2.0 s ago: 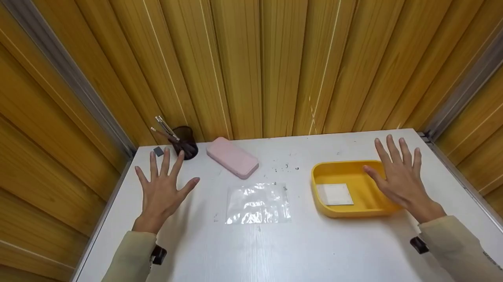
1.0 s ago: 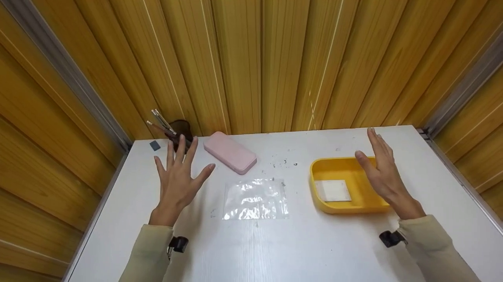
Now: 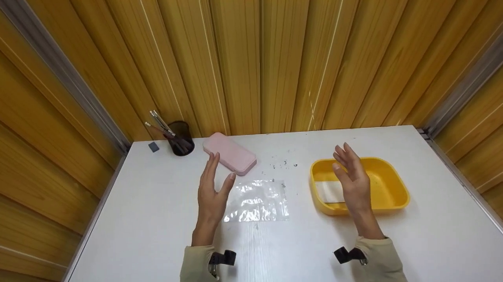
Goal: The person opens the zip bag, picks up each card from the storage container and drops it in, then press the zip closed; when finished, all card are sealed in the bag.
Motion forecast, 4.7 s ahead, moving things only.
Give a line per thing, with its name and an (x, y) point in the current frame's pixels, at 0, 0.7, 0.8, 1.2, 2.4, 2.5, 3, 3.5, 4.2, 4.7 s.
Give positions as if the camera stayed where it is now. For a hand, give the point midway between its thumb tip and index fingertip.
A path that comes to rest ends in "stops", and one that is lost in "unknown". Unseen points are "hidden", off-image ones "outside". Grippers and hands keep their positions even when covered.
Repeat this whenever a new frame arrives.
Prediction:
left hand: (230, 166) (248, 165) (250, 165) (259, 169) (267, 188) (268, 189) (272, 193) stops
right hand: (343, 157) (312, 162) (309, 163) (298, 171) (288, 189) (287, 190) (284, 189) (277, 194) stops

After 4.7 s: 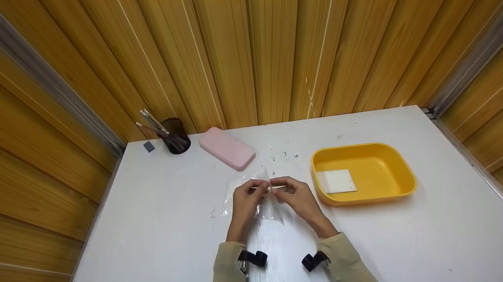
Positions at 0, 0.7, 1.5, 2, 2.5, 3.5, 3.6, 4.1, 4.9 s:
clear plastic zip bag: (256, 197) (254, 192) (255, 177) (254, 177) (249, 178) (253, 179) (253, 179) (257, 178) (263, 179)

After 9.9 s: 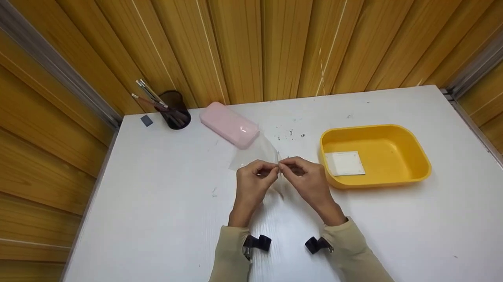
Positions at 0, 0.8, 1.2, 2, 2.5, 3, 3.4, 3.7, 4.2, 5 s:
clear plastic zip bag: (258, 157) (259, 157) (263, 157) (257, 155) (259, 155) (260, 150) (260, 149) (260, 150) (257, 152) (270, 156)
left hand: (282, 171) (282, 172) (282, 171) (279, 168) (279, 169) (278, 167) (281, 164) (279, 164) (279, 167) (266, 165)
right hand: (283, 168) (284, 170) (286, 169) (282, 170) (283, 170) (285, 167) (282, 167) (281, 168) (282, 166) (293, 161)

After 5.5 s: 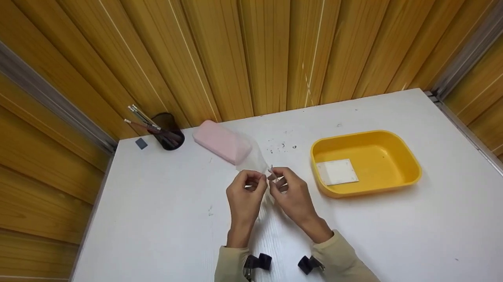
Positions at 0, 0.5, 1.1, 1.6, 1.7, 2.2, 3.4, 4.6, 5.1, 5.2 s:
clear plastic zip bag: (255, 166) (257, 166) (261, 169) stops
left hand: (266, 180) (265, 180) (259, 183) (258, 183) (257, 183) (255, 174) (249, 180) (247, 177) stops
right hand: (275, 180) (278, 178) (279, 178) (290, 172) (291, 172) (279, 178) (290, 176) (283, 176) (289, 172) (288, 172)

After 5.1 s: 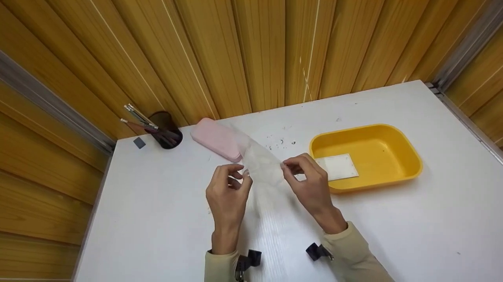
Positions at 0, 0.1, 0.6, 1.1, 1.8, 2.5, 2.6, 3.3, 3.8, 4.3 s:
clear plastic zip bag: (261, 168) (261, 169) (263, 177) (267, 180) (270, 178) (267, 174) (267, 174) (266, 175) stops
left hand: (247, 174) (249, 173) (250, 161) (261, 157) (263, 156) (256, 152) (255, 152) (255, 154) stops
right hand: (287, 168) (286, 169) (280, 173) (283, 174) (290, 168) (345, 151) (346, 151) (347, 164) (351, 158) (359, 151)

